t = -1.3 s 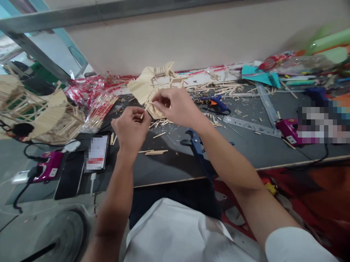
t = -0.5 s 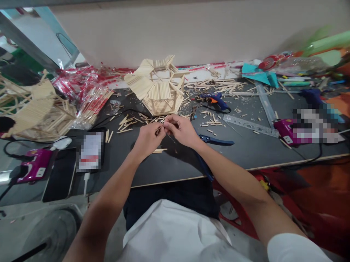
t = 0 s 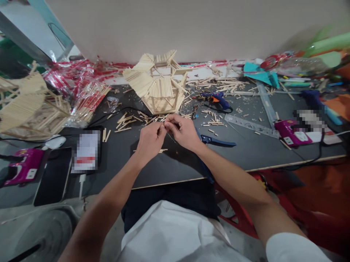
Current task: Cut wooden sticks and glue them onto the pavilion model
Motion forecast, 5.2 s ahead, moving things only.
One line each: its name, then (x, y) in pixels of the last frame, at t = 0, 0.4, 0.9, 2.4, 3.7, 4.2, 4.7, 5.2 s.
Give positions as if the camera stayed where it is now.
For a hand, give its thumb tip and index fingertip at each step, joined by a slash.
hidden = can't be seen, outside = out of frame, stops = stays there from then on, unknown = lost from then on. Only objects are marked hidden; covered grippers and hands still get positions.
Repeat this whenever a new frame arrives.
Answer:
blue pipe cutter: (205, 143) (205, 143) (203, 148) (179, 140) (176, 140) stops
left hand: (164, 125)/(166, 133) (160, 125)/(165, 124) (162, 127)/(164, 126) (165, 130)/(167, 131) (165, 131)/(165, 139) stops
right hand: (166, 123)/(167, 126) (172, 119)/(172, 119) (203, 159)/(207, 138) (179, 148)/(178, 152) (177, 148)/(175, 150) (178, 148)/(175, 148) (177, 148)/(174, 146) (176, 143)/(180, 154)

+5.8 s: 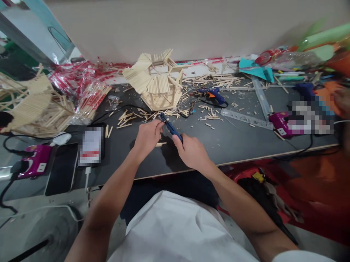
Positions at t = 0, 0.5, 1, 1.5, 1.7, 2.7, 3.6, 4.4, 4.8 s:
blue pipe cutter: (172, 130) (172, 129) (174, 133) (173, 132) (173, 133) (177, 143) stops
short wooden stick: (164, 122) (164, 121) (165, 125) (165, 125) (164, 124) (159, 126) (160, 125) (178, 108) (119, 46)
left hand: (162, 123)/(163, 131) (162, 124)/(163, 131) (164, 126)/(164, 132) (164, 125)/(164, 131) (162, 125)/(163, 130) (155, 127)/(156, 128) (157, 128)/(158, 128) (176, 108)/(177, 109) (125, 44)/(127, 45)
right hand: (173, 136)/(178, 145) (174, 136)/(179, 144) (175, 139)/(180, 148) (175, 141)/(181, 147) (174, 142)/(180, 148) (189, 88)/(188, 87) (193, 84)/(194, 79) (179, 107)/(184, 107) (222, 87)/(222, 88)

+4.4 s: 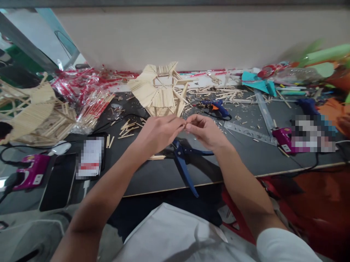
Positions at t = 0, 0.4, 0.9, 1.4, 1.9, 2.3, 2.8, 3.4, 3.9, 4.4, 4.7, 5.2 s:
blue hot glue gun with orange trigger: (217, 107) (217, 107) (217, 103) (231, 79) (166, 61) (163, 72) (162, 72) (162, 70) (163, 67) (165, 66) (172, 62) (199, 52)
short wooden stick: (185, 124) (130, 66) (118, 76) (129, 76) (129, 87) (137, 90) (134, 89) (136, 92) (142, 92) (149, 96) (153, 100) (155, 97)
left hand: (182, 125)/(183, 125) (136, 65)/(138, 65) (124, 82)/(128, 74) (129, 81)/(134, 76) (132, 91)/(134, 85) (136, 94)/(140, 88) (136, 91)/(138, 86) (136, 93)/(138, 88) (141, 93)/(141, 86) (153, 96)/(155, 94) (152, 100)/(154, 98) (152, 102)/(154, 103)
right hand: (186, 125)/(190, 123) (227, 100)/(226, 101) (215, 108)/(222, 104) (218, 89)/(226, 87) (169, 74)/(172, 64) (170, 82)/(165, 73) (170, 82)/(165, 74) (174, 81)/(165, 74) (176, 80)/(166, 70) (177, 79)/(167, 67) (182, 79)/(179, 69) (202, 72)/(206, 61)

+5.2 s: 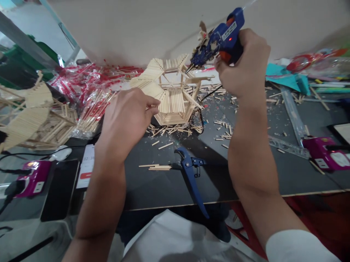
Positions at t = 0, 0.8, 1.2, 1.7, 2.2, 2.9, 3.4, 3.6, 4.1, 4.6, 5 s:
blue hot glue gun with orange trigger: (221, 39) (222, 40) (222, 40) (222, 41) (222, 41) (223, 44) (223, 44) (223, 43) (227, 44) (233, 83) (225, 106)
right hand: (220, 67)/(229, 52) (220, 66)/(230, 55) (220, 68)/(230, 54) (220, 68)/(229, 55) (220, 68)/(229, 56) (221, 70)/(231, 57) (219, 69)/(224, 58) (219, 68)/(226, 58) (223, 68)/(227, 58) (229, 96)/(235, 93) (223, 113)/(228, 110)

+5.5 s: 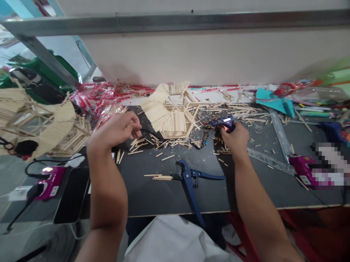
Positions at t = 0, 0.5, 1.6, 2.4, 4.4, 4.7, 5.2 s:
thin wooden stick: (152, 175) (152, 175) (152, 175) (152, 175) hidden (160, 176) (157, 174)
left hand: (138, 126)/(138, 128) (135, 124)/(138, 127) (150, 119)/(145, 124) (155, 117)/(154, 124) unknown
right hand: (222, 128)/(229, 124) (222, 128)/(231, 123) (224, 126)/(232, 122) (222, 124)/(224, 121) (228, 123)/(228, 122) (226, 124)/(230, 122) (223, 126)/(232, 122)

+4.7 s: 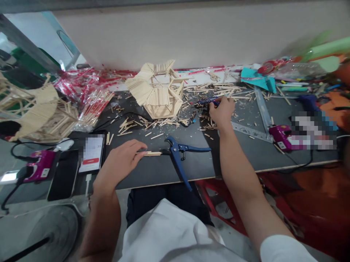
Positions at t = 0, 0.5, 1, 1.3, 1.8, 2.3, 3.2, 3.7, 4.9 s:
short wooden stick: (157, 136) (157, 136) (157, 136) (159, 136) (170, 124) (160, 97) (170, 94) (170, 97) (169, 94)
thin wooden stick: (148, 151) (146, 152) (155, 143) stops
left hand: (147, 151)/(148, 150) (143, 151)/(144, 154) (148, 141)/(149, 141) (150, 137)/(154, 137) (166, 128)/(165, 128) (168, 103)/(165, 101) (171, 101)/(168, 102) (171, 104)/(168, 100) (169, 105)/(168, 98)
right hand: (212, 104)/(215, 102) (210, 107)/(218, 102) (211, 106)/(218, 102) (211, 105)/(218, 101) (215, 98)/(216, 95) (194, 87)/(191, 86) (171, 99)/(167, 93) (172, 98)/(167, 95) (172, 98)/(167, 92)

